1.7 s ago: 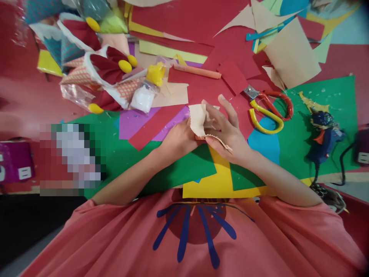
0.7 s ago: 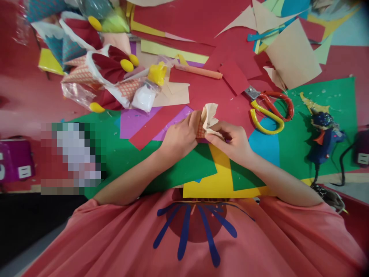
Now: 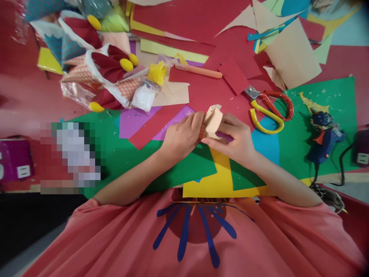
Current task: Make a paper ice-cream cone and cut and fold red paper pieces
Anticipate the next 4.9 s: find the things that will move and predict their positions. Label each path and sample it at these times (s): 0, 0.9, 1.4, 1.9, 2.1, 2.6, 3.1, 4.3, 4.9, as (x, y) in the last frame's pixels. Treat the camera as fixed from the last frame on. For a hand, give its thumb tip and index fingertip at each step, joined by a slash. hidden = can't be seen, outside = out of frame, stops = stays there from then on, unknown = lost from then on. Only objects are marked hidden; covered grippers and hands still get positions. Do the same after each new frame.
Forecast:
orange checkered paper cone: (202, 132) (202, 133) (198, 128) (201, 134) (201, 135) (200, 135) (196, 129) (195, 129) (198, 134)
crumpled beige paper piece: (213, 122) (213, 122) (209, 117) (215, 124) (213, 124) (210, 121) (206, 113) (208, 114) (214, 118)
left hand: (197, 127)/(200, 118) (199, 130)/(201, 118) (204, 136)/(200, 118) (213, 143)/(208, 128) (213, 141)/(209, 126) (219, 145)/(220, 120) (215, 136)/(208, 112) (206, 137)/(203, 118) (209, 141)/(207, 124)
right hand: (202, 137)/(205, 134) (204, 135)/(204, 138) (207, 138)/(205, 134) (210, 134)/(207, 133) (213, 131)/(214, 124) (208, 143)/(205, 109) (219, 140)/(217, 128) (218, 135)/(206, 129) (211, 141)/(201, 132)

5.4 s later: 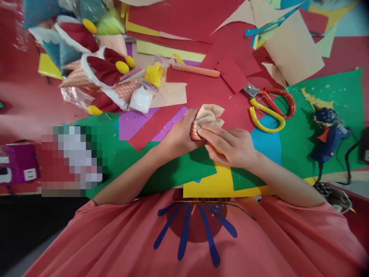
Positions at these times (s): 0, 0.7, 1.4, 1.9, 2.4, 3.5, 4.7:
orange checkered paper cone: (194, 132) (195, 136) (203, 140) (204, 141) (198, 134) (201, 128) (196, 128)
crumpled beige paper piece: (209, 116) (209, 121) (216, 128) (212, 137) (205, 132) (214, 122) (201, 122)
left hand: (212, 138)/(205, 118) (209, 143)/(206, 123) (215, 151)/(214, 131) (216, 153)/(214, 134) (214, 148)/(212, 125) (208, 137)/(211, 119) (204, 130)/(205, 113)
right hand: (208, 144)/(195, 131) (205, 147)/(195, 139) (210, 133)/(214, 126) (212, 132)/(214, 141) (207, 145)/(205, 138) (211, 130)/(212, 128) (210, 144)/(199, 132)

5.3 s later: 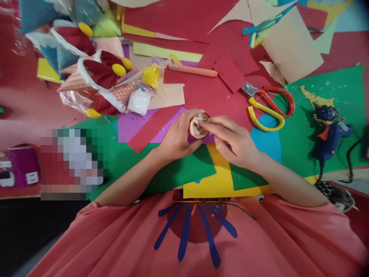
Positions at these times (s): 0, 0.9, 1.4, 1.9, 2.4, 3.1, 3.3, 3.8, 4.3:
orange checkered paper cone: (195, 129) (197, 137) (199, 135) (196, 131) (193, 135) (195, 136) (194, 138) (192, 142) (190, 136)
crumpled beige paper piece: (199, 125) hidden hidden (203, 133) (204, 134) (201, 138) (199, 137) (197, 140) (194, 132)
left hand: (206, 136)/(204, 113) (202, 130)/(204, 128) (202, 130)/(204, 120) (200, 128)/(200, 114) (210, 136)/(204, 123) (211, 137)/(206, 124) (210, 135)/(205, 124) (211, 151)/(209, 137) (209, 145)/(203, 130)
right hand: (217, 135)/(198, 126) (200, 144)/(197, 145) (203, 138)/(203, 144) (198, 141)/(208, 131) (208, 134)/(205, 126) (205, 140)/(199, 135) (207, 137)/(196, 132) (210, 145)/(199, 140) (205, 152)/(195, 138)

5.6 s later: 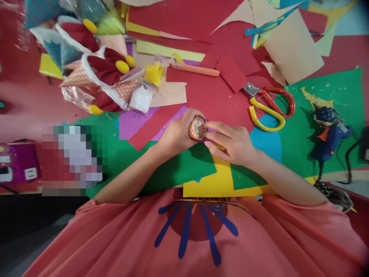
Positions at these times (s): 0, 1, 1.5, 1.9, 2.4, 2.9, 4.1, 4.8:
orange checkered paper cone: (194, 132) (194, 125) (193, 122) (193, 120) (192, 118) (195, 122) (191, 114) (190, 112)
crumpled beige paper piece: (198, 126) (195, 122) (193, 118) (195, 117) (197, 115) (203, 120) (199, 112) (198, 111)
blue hot glue gun: (329, 133) (329, 133) (329, 130) (308, 124) (244, 109) (242, 115) stops
left hand: (206, 133)/(201, 120) (201, 132)/(200, 112) (206, 130)/(201, 108) (207, 133)/(200, 109) (205, 133)/(200, 113) (206, 137)/(205, 114) (202, 127)/(198, 105) (196, 124)/(196, 102)
right hand: (206, 142)/(199, 134) (318, 139)/(331, 150) (313, 139)/(336, 144) unknown

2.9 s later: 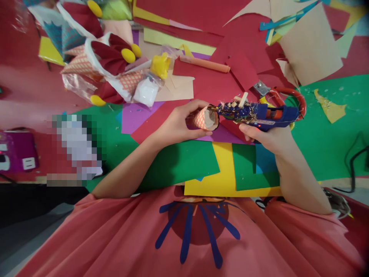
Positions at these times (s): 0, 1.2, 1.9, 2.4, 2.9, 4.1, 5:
orange checkered paper cone: (202, 119) (197, 111) (197, 109) (195, 107) (195, 107) (197, 112) (206, 115)
crumpled beige paper piece: (210, 118) (207, 109) (206, 108) (204, 106) (203, 107) (199, 109) (212, 113)
blue hot glue gun: (261, 115) (260, 114) (258, 116) (258, 115) (255, 120) (255, 127) (281, 110)
left hand: (213, 136)/(212, 112) (209, 125)/(205, 101) (202, 122)/(205, 98) (202, 118)/(203, 96) (203, 117)/(200, 96) (203, 120)/(202, 100) (206, 131)/(207, 106)
right hand: (233, 126)/(246, 133) (233, 123)/(243, 130) (232, 126)/(243, 131) (232, 129)/(245, 131) (229, 129)/(241, 134) (229, 141)/(239, 139) (248, 124)/(250, 130)

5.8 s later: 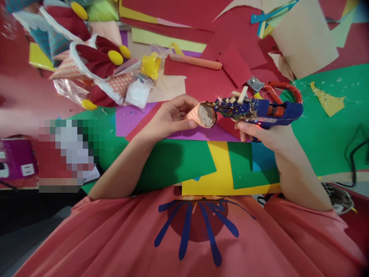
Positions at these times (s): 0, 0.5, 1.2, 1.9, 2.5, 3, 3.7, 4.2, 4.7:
orange checkered paper cone: (199, 115) (195, 110) (196, 110) (199, 115) (196, 117) (201, 117) (206, 120) (208, 121) (200, 114)
crumpled beige paper piece: (206, 115) (203, 108) (198, 107) (201, 112) (202, 113) (202, 114) (207, 116) (208, 113) (207, 110)
blue hot glue gun: (261, 112) (260, 108) (340, 113) (326, 126) stops
left hand: (198, 127)/(199, 111) (196, 125)/(194, 101) (197, 128)/(196, 96) (202, 131)/(198, 100) (203, 129)/(202, 105) (203, 134)/(199, 104) (209, 134)/(203, 111) (209, 132)/(200, 114) (205, 129)/(196, 103)
right hand: (232, 124)/(242, 130) (234, 121)/(240, 127) (339, 121)/(334, 120) unknown

